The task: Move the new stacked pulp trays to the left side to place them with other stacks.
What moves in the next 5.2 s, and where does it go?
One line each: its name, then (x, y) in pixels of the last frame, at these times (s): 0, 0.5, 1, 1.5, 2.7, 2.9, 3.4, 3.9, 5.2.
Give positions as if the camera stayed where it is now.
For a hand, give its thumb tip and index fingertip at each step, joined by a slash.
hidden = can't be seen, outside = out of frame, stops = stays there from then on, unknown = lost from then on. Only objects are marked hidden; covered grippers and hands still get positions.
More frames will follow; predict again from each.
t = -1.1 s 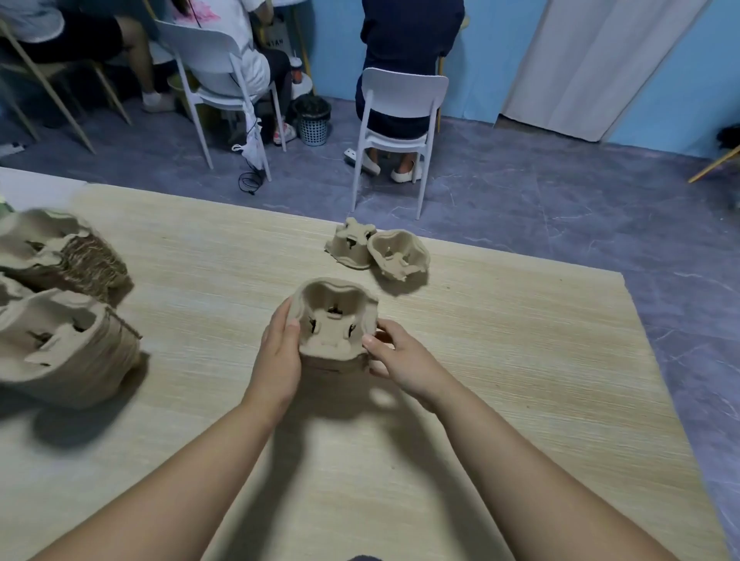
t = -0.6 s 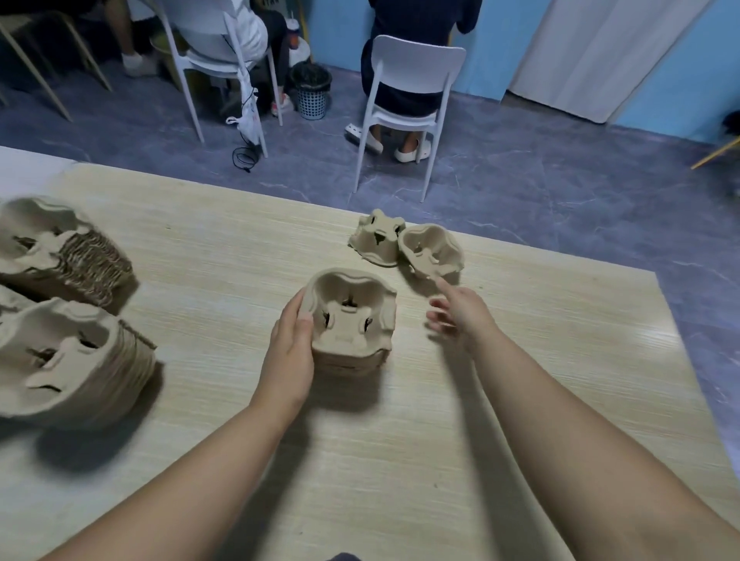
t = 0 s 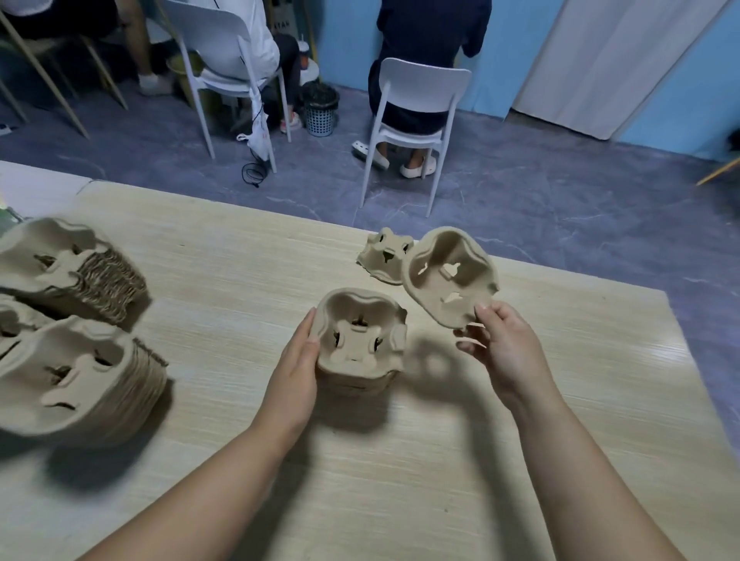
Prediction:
stack of pulp cup trays: (358, 342) (354, 368) (358, 345) (359, 342) (358, 343) (356, 343) (356, 344) (357, 346) (352, 365)
single pulp cup tray: (450, 275) (357, 331) hidden hidden hidden hidden hidden hidden hidden
single pulp cup tray: (384, 256) (384, 256) (387, 256) (406, 279) (432, 363) (416, 365) (423, 356) (436, 394) (357, 328)
left hand: (312, 331)/(318, 304) (298, 319)/(324, 306) (319, 334)/(323, 311) (319, 334)/(322, 310) (317, 332)/(321, 311) (315, 334)/(322, 312) (316, 332)/(321, 311) (316, 332)/(323, 312) (297, 331)/(319, 310)
right hand: (476, 304)/(473, 312) (391, 330)/(402, 344) (395, 274)/(414, 248) (416, 290)/(421, 266) (450, 368)/(449, 352) (421, 372)/(424, 345) (396, 359)/(422, 344) (467, 378)/(464, 382) (394, 334)/(393, 346)

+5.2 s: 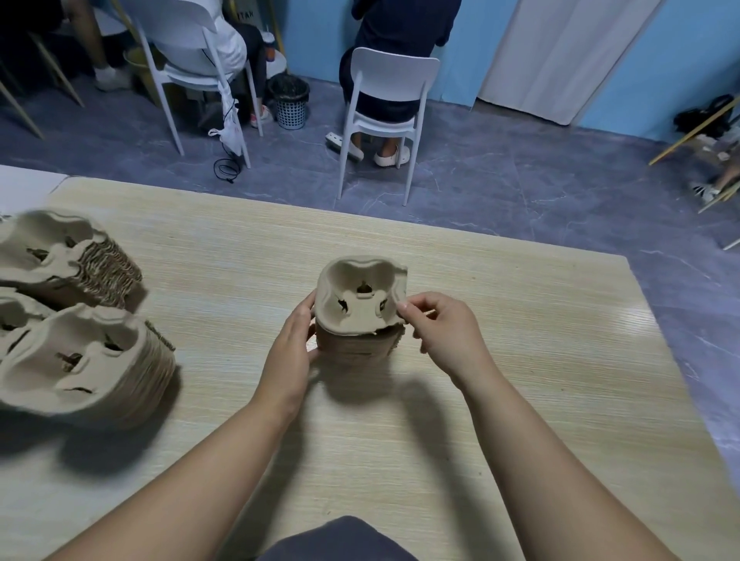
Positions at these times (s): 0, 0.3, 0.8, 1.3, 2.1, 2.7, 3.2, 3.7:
stack of pulp cup trays: (358, 331) (359, 317) (352, 318) (240, 313) (168, 280) (159, 275) (149, 270) (142, 274)
left hand: (306, 302)/(324, 283) (357, 342)/(325, 290) (364, 354)/(314, 302) (258, 343)/(198, 329) (197, 305)/(141, 309) (207, 303)/(137, 293) (214, 307)/(136, 297) (210, 309)/(126, 306)
right hand: (396, 299)/(396, 309) (406, 335)/(411, 307) (383, 350)/(382, 316) (283, 327)/(273, 296) (211, 266)/(199, 254) (209, 261)/(203, 240) (197, 283)/(194, 224) (193, 285)/(179, 242)

